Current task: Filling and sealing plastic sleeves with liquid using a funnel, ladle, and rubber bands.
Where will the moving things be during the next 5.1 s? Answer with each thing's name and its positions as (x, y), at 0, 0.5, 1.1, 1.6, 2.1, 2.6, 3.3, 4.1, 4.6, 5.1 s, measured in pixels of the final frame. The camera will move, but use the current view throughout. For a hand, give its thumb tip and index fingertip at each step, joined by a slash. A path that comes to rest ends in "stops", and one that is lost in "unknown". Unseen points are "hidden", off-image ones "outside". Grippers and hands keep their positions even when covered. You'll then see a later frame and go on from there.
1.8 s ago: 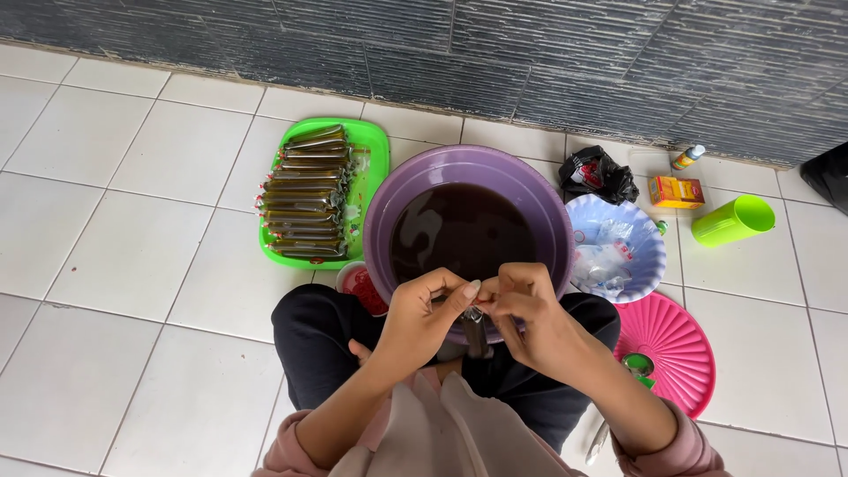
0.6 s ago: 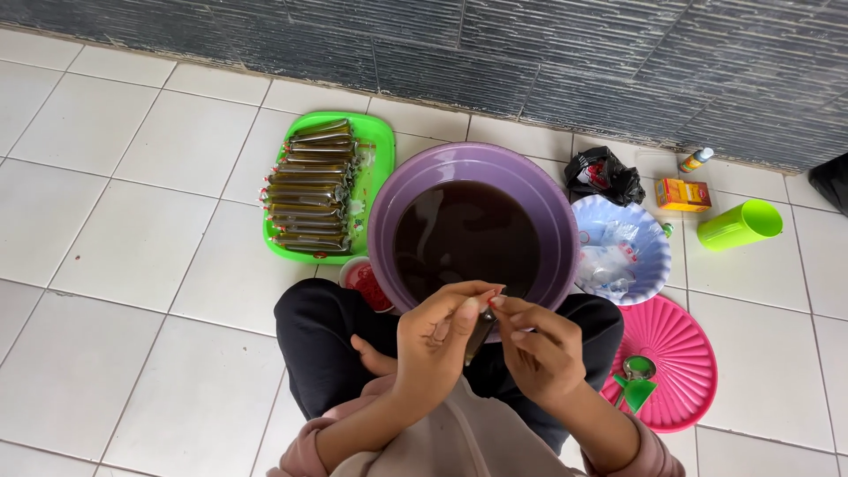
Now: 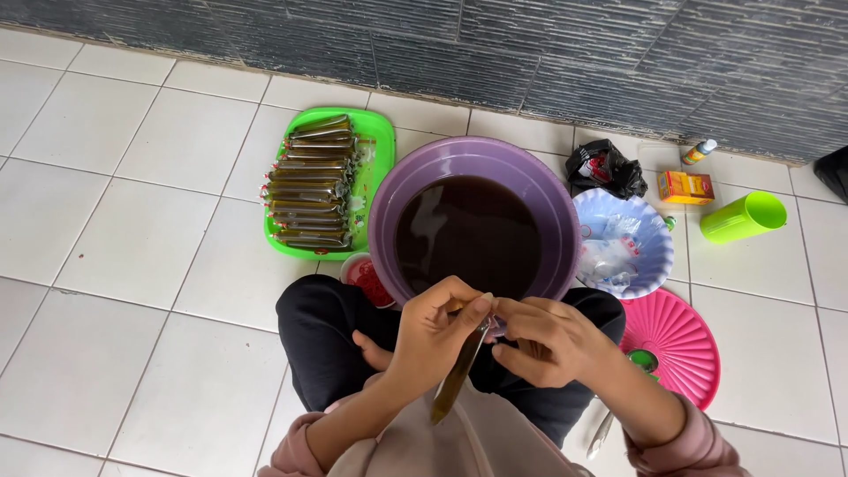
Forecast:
filled plastic sleeve of brown liquid: (458, 371) (457, 383) (454, 334) (467, 308) (468, 304) (451, 320) (457, 324) (416, 301) (474, 303) (473, 303)
red rubber band: (494, 313) (499, 313) (502, 297) (496, 296) (490, 296) (492, 304) (495, 315) (494, 302) (485, 292) (489, 286)
left hand: (487, 301)/(488, 312) (482, 307)/(487, 318) (485, 303)/(496, 285) (474, 298)/(474, 286) (492, 304)/(485, 297) (479, 301)/(470, 319) (482, 311)/(486, 308) (490, 303)/(480, 296) (504, 318)/(491, 269) (472, 304)/(490, 282)
right hand: (496, 341)/(516, 335) (519, 312)/(504, 292) (530, 296)/(509, 241) (502, 306)/(495, 279) (508, 306)/(533, 278) (497, 325)/(503, 331) (517, 314)/(522, 291) (518, 304)/(536, 240) (516, 301)/(516, 267) (515, 303)/(504, 276)

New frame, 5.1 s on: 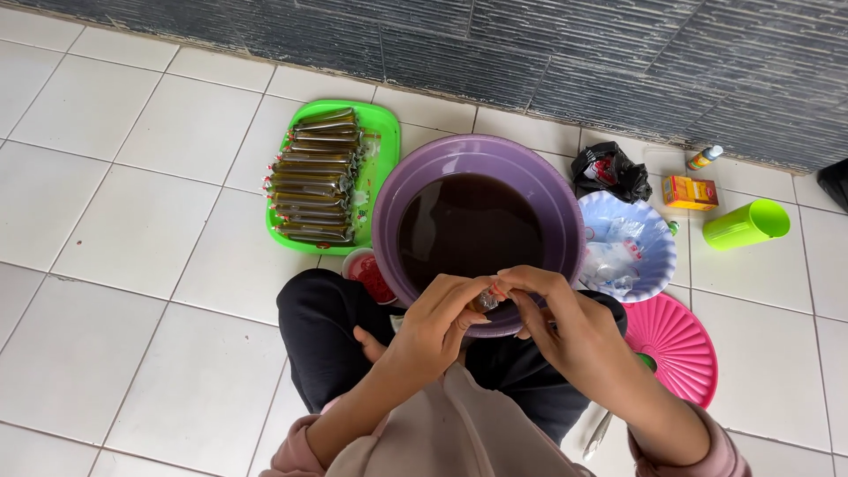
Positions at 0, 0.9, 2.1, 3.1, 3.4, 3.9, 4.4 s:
filled plastic sleeve of brown liquid: (477, 305) (480, 309) (480, 320) (353, 241) (321, 183) (319, 169) (298, 170)
red rubber band: (494, 289) (491, 297) (498, 299) (305, 228) hidden hidden hidden
left hand: (475, 306)/(495, 284) (487, 318)/(487, 290) (478, 315)/(491, 301) (312, 238)/(308, 227) (285, 196)/(269, 181) (284, 172)/(280, 147) (320, 202)/(316, 185)
right hand: (519, 307)/(510, 279) (534, 311)/(555, 309) (519, 318)/(535, 298) (407, 248)/(414, 246) (366, 183)/(372, 179) (354, 169)/(362, 160) (359, 208)/(358, 205)

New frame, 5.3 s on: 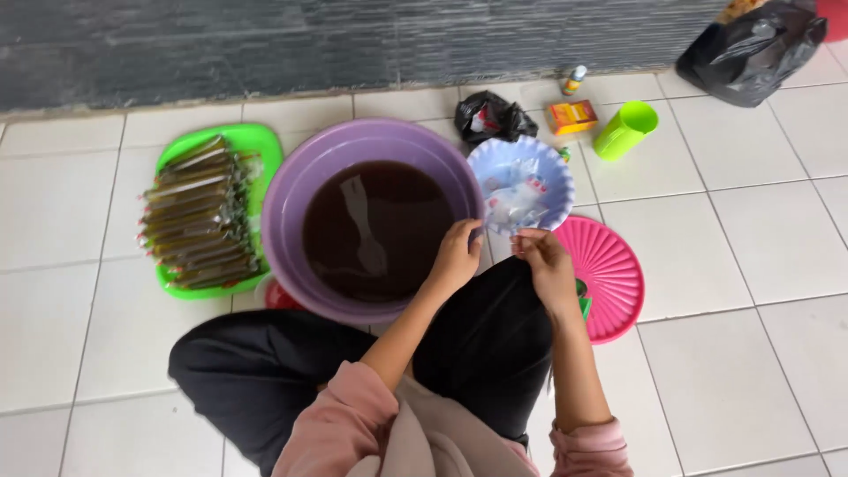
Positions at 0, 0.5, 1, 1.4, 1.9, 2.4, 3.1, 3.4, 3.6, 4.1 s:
clear plastic sleeve: hidden hidden (522, 215) (555, 173) (542, 283) (566, 288) (371, 282) (337, 297) (351, 300) hidden
green plastic funnel: (583, 303) (583, 303) (583, 303) (583, 303) (583, 303) (585, 311) (418, 243) (380, 256) (379, 262) (462, 297)
left hand: (479, 240)/(481, 222) (511, 216)/(509, 210) (521, 212)/(509, 214) (522, 220)/(508, 203) (560, 216)/(571, 225) (574, 279)/(571, 294) (370, 276)/(383, 275) (330, 295)/(348, 285) (346, 299)/(363, 280) (451, 313)/(427, 253)
right hand: (524, 242)/(519, 233) (537, 214)/(536, 201) (524, 202)/(524, 205) (573, 163)/(572, 145) (549, 289)/(543, 287) (581, 320)/(592, 322) (435, 269)/(440, 265) (400, 281)/(406, 278) (401, 280)/(402, 284) (490, 318)/(481, 313)

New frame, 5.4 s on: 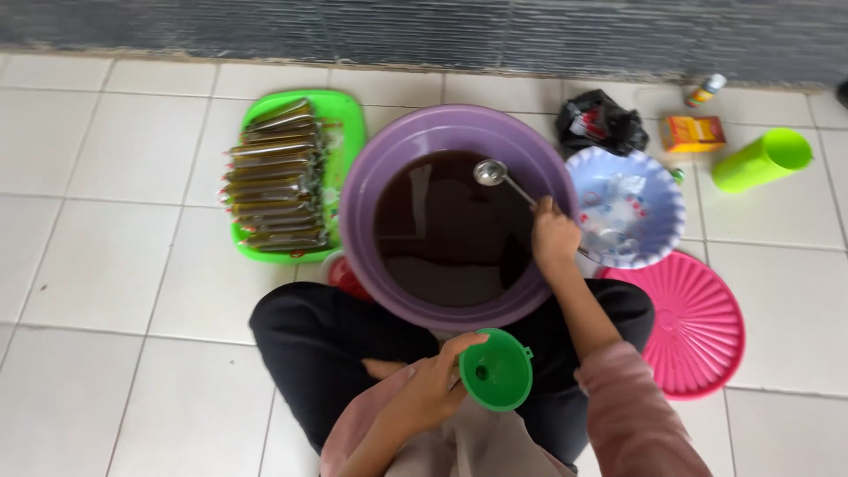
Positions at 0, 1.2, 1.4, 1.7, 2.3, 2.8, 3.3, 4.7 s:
clear plastic sleeve: hidden (429, 356) (440, 326) (454, 320) (431, 260) hidden hidden hidden
green plastic funnel: (494, 370) (432, 311) (438, 273) (454, 245) (439, 215) (428, 218) (416, 213) (444, 227)
metal ladle: (526, 197) (498, 250) (507, 237) (521, 233) (520, 193) (528, 200) (507, 239) (536, 205)
left hand: (471, 381)/(482, 337) (436, 336)/(410, 284) (445, 297)/(414, 246) (457, 261)/(421, 207) (439, 241)/(411, 183) (419, 230)/(401, 184) (412, 225)/(392, 184) (447, 250)/(419, 194)
right hand: (533, 208)/(545, 208) (515, 251)/(521, 251) (530, 241)/(538, 238) (544, 241)/(557, 237) (562, 221)/(579, 220) (541, 214)/(545, 204) (512, 237)/(518, 233) (551, 213)/(551, 207)

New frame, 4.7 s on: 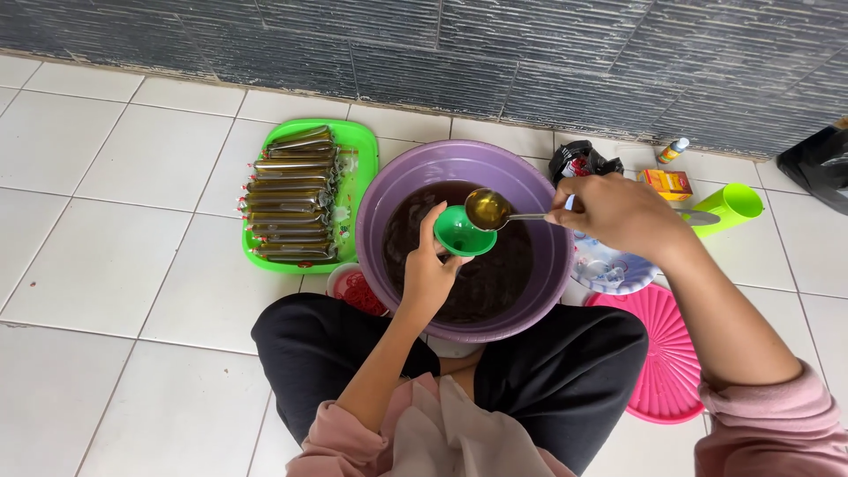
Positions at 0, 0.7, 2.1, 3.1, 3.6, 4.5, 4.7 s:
metal ladle: (546, 216) (539, 232) (507, 265) (541, 218) (537, 235) (555, 208) (559, 209)
left hand: (462, 256)/(443, 203) (471, 249)/(452, 188) (453, 237)/(434, 193) (471, 269)/(451, 209) (467, 269)/(453, 206) (465, 262)/(430, 198) (459, 259)/(425, 198)
right hand: (560, 221)/(559, 218) (550, 244)/(560, 234) (518, 262)/(524, 264) (547, 218)/(559, 217) (539, 235)/(555, 233) (562, 208)/(570, 205) (564, 211)/(572, 211)

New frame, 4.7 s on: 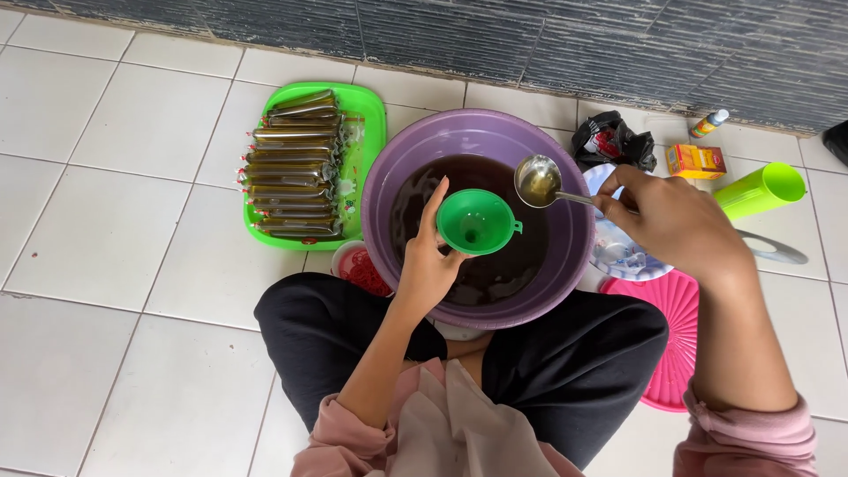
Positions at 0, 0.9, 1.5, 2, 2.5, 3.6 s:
green plastic funnel: (476, 221) (467, 217) (489, 233) (478, 229) (478, 226) (787, 252)
metal ladle: (592, 200) (572, 221) (586, 223) (573, 243) (516, 267) (657, 364)
left hand: (476, 250)/(442, 183) (463, 238)/(435, 177) (490, 256)/(454, 184) (476, 257)/(444, 187) (478, 250)/(445, 179) (752, 263)/(784, 196)
right hand: (598, 203)/(606, 202) (576, 223)/(577, 223) (599, 227)/(602, 213) (576, 243)/(578, 242) (524, 276)/(518, 265) (648, 379)/(661, 369)

